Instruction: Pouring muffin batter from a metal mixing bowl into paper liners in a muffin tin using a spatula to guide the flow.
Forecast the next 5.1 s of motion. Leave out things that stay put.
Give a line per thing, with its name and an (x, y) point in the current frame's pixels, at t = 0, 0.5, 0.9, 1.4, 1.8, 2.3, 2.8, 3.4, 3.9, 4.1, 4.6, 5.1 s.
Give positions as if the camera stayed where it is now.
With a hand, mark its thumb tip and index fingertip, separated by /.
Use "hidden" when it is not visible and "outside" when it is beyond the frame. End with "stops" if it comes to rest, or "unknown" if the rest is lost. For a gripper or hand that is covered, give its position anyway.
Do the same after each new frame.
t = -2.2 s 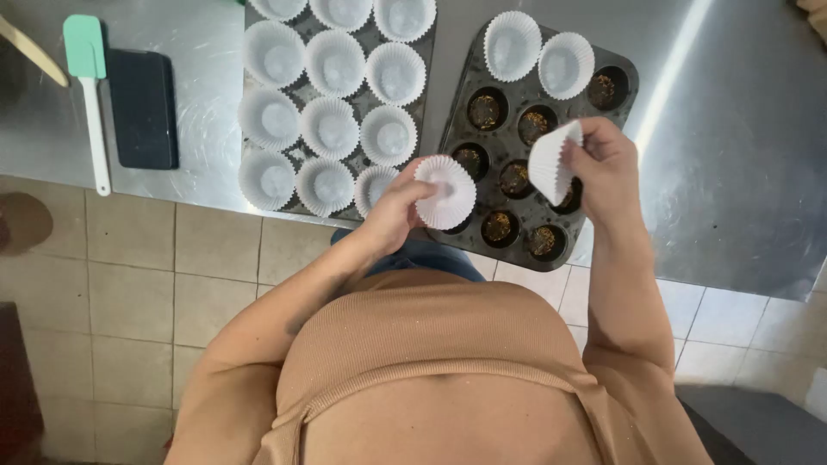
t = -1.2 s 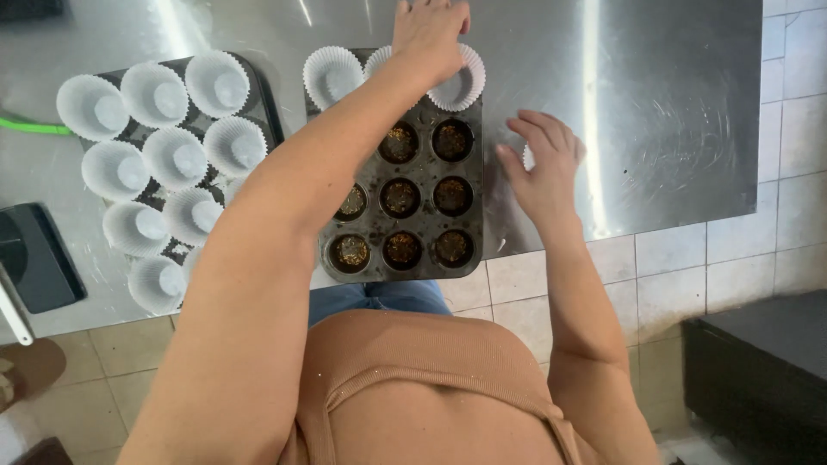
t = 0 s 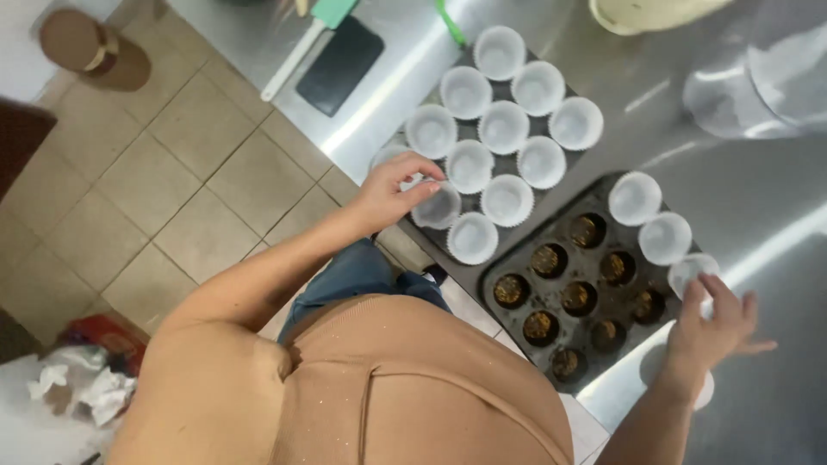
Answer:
mint green spatula with white handle: (310, 36) (390, 96) (425, 129) (498, 94) outside outside (340, 8) outside (272, 18) outside outside (343, 7)
left hand: (432, 189)/(439, 180) (379, 142)/(371, 124) (421, 172)/(416, 173) (361, 156)/(366, 145) (275, 2)/outside outside outside outside outside outside stops
right hand: (695, 282)/(704, 276) (501, 260)/(501, 244) (430, 185)/(430, 181) (518, 153)/(512, 134) (479, 39)/(434, 8) outside (436, 59)/(453, 84) (463, 44)/(475, 69) (380, 94)/(404, 116) (436, 47)/(437, 53) outside (448, 70)/(453, 93)

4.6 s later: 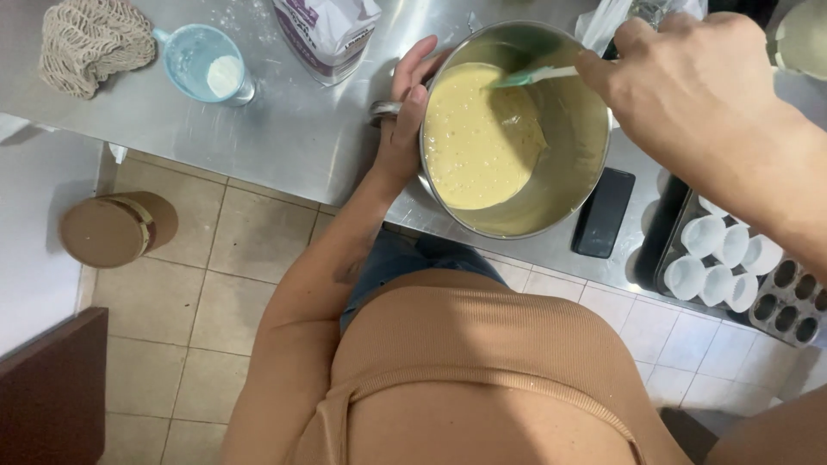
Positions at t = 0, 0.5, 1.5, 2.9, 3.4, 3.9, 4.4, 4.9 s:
mint green spatula with white handle: (545, 74) (571, 129) (475, 178) (402, 91) (538, 106) (537, 127) (569, 123) (555, 142)
metal mixing bowl: (516, 129) (515, 128) (472, 125) (455, 119) (462, 110) (500, 119) stops
left hand: (420, 95)/(433, 41) (421, 97)/(428, 45) (400, 121)/(387, 63) (386, 68)/(401, 27) (387, 99)/(388, 54) (411, 143)/(391, 87) (405, 149)/(387, 88) (400, 149)/(382, 89)
right hand: (630, 52)/(594, 30) (645, 125)/(647, 141) (542, 161)/(511, 154) (448, 70)/(433, 51) (604, 106)/(621, 120) (630, 139)/(605, 122) (643, 161)/(634, 151) (614, 185)/(597, 181)

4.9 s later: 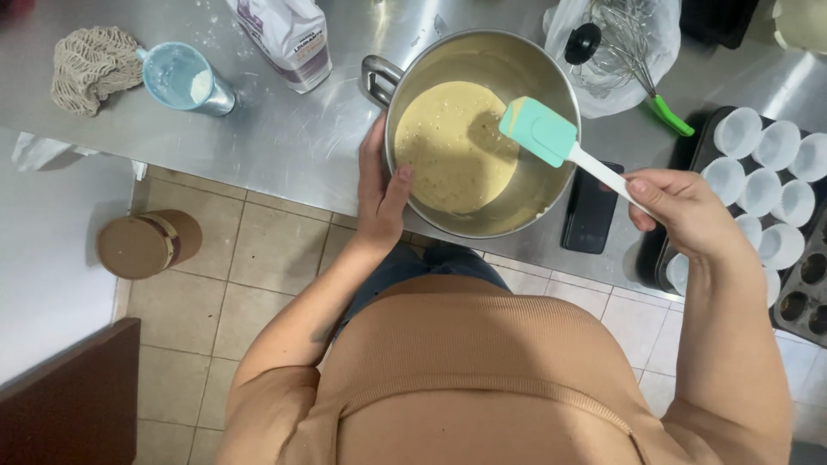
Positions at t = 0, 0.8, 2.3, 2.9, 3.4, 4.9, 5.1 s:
mint green spatula with white handle: (570, 150) (602, 323) (614, 165) (802, 193) (730, 207) (645, 98) (637, 94)
metal mixing bowl: (482, 134) (476, 143) (483, 170) (519, 150) (544, 115) (608, 92) (614, 94)
left hand: (409, 169)/(390, 115) (355, 153)/(385, 102) (400, 123)/(377, 55) (427, 108)/(396, 35) (459, 93)/(406, 16) (614, 45)/outside (623, 54)/(617, 2)
right hand: (635, 188)/(618, 185) (683, 301)/(638, 281) (648, 231)/(639, 220) (774, 259)/(764, 243) (728, 273)/(722, 255) (684, 159)/(691, 131) (679, 154)/(682, 125)

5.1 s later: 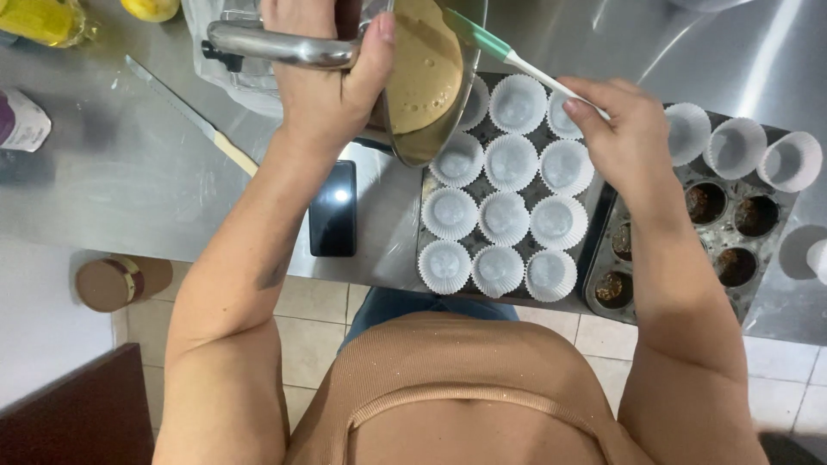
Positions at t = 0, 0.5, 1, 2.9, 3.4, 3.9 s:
mint green spatula with white handle: (510, 57) (506, 68) (505, 68) (520, 97) (518, 104) (517, 107)
metal mixing bowl: (403, 65) (407, 67) (410, 70) (391, 67) (384, 57) (368, 53)
left hand: (387, 25)/outside (386, 28)/outside (384, 20)/outside (289, 9)/outside (275, 8)/outside (240, 13)/outside
right hand: (571, 106)/(566, 77) (567, 113)/(559, 85) (565, 116)/(557, 90) (568, 142)/(559, 124) stops

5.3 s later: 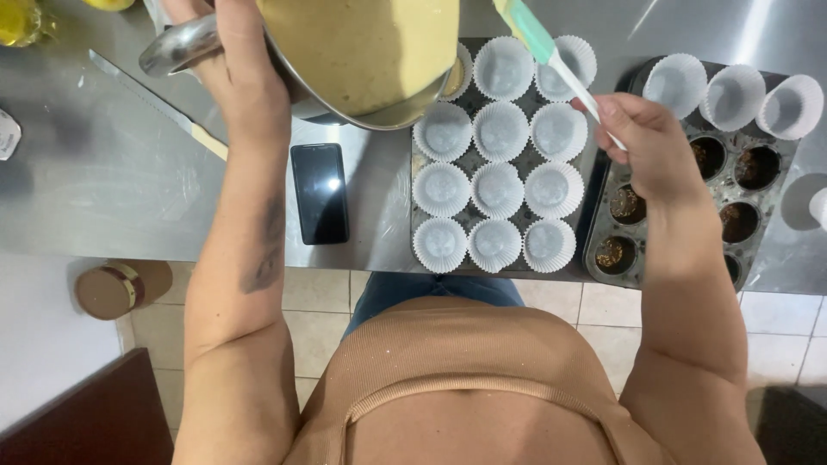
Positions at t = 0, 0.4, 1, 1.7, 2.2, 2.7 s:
mint green spatula with white handle: (552, 56) (563, 32) stops
right hand: (604, 107)/(580, 104) (619, 91)/(613, 64) (616, 97)/(613, 70) stops

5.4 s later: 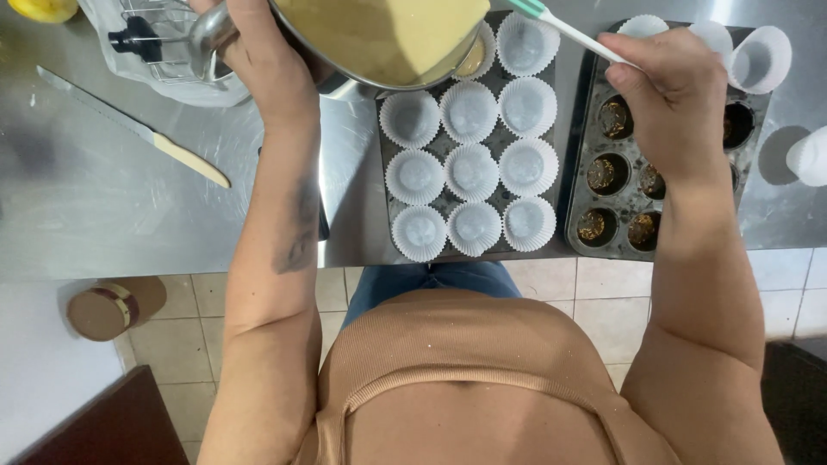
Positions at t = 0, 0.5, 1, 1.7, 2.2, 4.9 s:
mint green spatula with white handle: (544, 14) (523, 38) (607, 29) (618, 18) (658, 8) (588, 12)
metal mixing bowl: (377, 23) (370, 23) (369, 20) (397, 23) (463, 19) hidden
left hand: outside outside outside outside/(290, 9) outside unknown
right hand: (610, 72)/(605, 40) (593, 79)/(591, 57) (677, 86)/(678, 55) (651, 102)/(655, 74) (662, 28)/outside (653, 60)/(648, 34)

